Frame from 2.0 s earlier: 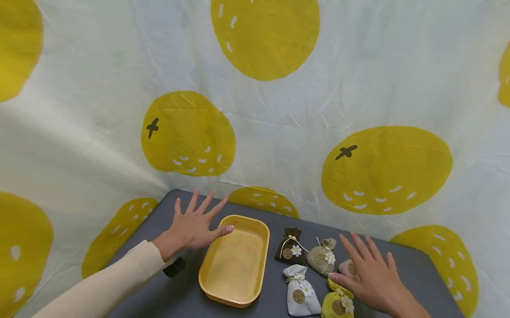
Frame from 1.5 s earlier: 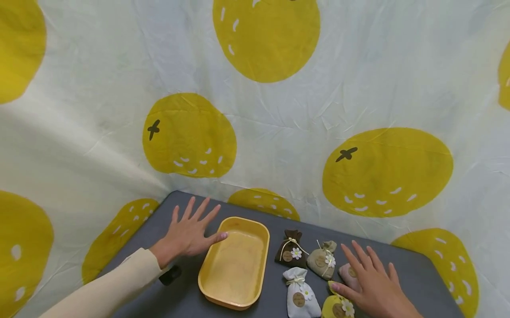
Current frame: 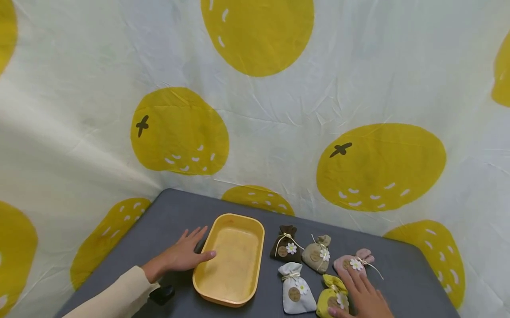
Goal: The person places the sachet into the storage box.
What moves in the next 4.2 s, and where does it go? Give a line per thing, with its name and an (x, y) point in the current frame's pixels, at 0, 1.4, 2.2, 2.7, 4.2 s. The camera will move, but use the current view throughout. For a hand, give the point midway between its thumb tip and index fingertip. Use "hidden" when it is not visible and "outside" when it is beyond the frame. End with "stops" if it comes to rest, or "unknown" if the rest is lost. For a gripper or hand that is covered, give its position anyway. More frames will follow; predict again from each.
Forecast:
yellow sachet: (331, 299) (331, 299) (333, 292) (327, 274) (270, 231)
right hand: (336, 287) (343, 303) (345, 296) (341, 277) (282, 232)

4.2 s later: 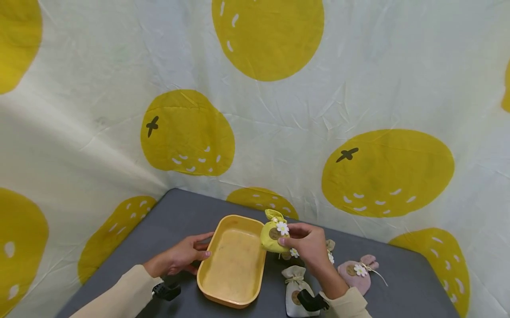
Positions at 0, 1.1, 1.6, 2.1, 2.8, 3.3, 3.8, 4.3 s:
yellow sachet: (275, 233) (245, 215) (240, 212) (237, 215) (234, 220) (232, 223) (232, 225) (232, 227)
right hand: (286, 234) (257, 216) (251, 213) (249, 216) (245, 221) (242, 224) (242, 226) (242, 229)

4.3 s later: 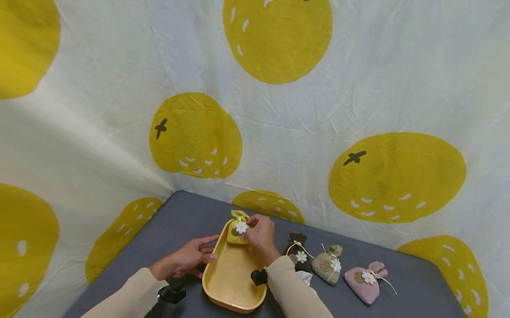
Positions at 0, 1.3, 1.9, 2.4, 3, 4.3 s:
white sachet: (305, 280) (305, 280) (305, 280) (305, 280) outside (301, 301)
right hand: (248, 231) (268, 236) (314, 272) (316, 303) (318, 305) (305, 267)

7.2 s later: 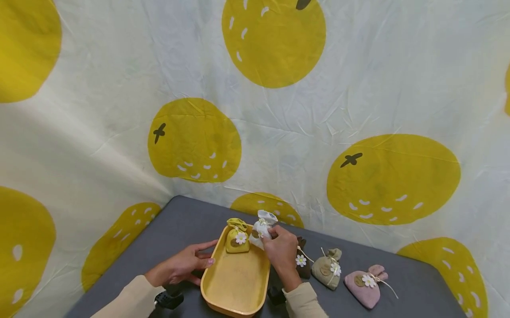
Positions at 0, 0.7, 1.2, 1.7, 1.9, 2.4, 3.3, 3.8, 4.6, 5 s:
white sachet: (262, 231) (259, 235) (259, 242) (262, 247) stops
pink sachet: (364, 286) (364, 286) (364, 286) (364, 286) (364, 286) (364, 286) (364, 284) (364, 283) (368, 278) (366, 272)
right hand: (269, 235) (268, 240) (269, 251) (279, 242) (296, 243) (351, 257) (376, 288) (377, 287) (381, 280) (380, 274)

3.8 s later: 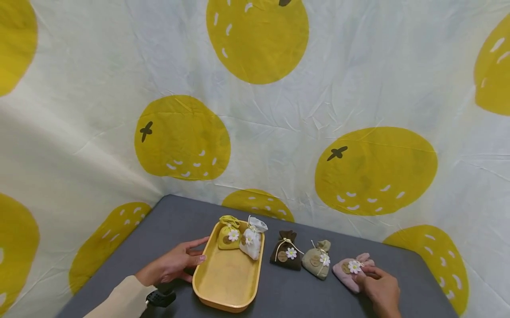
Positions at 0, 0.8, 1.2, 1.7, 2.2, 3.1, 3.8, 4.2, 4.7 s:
pink sachet: (351, 271) (353, 266) (351, 261) (340, 256) (324, 251) (301, 246) (279, 240) (264, 234) (249, 233)
right hand: (365, 276) (368, 269) (367, 263) (355, 258) (338, 251) (315, 246) (291, 240) (278, 235) (264, 231)

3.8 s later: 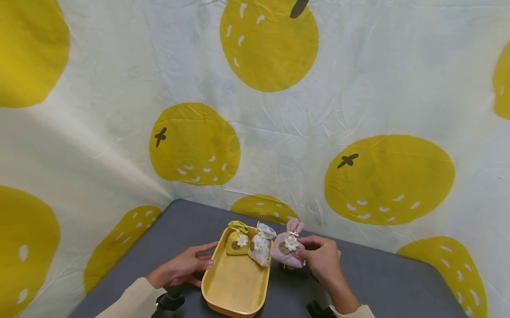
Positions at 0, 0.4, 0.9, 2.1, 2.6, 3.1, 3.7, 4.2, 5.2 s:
pink sachet: (288, 247) (273, 241) (259, 238) (237, 237) (235, 241) (233, 245) (232, 249) (228, 254) (232, 255)
right hand: (300, 247) (287, 242) (272, 237) (250, 238) (249, 242) (247, 246) (245, 248) (238, 254) (295, 239)

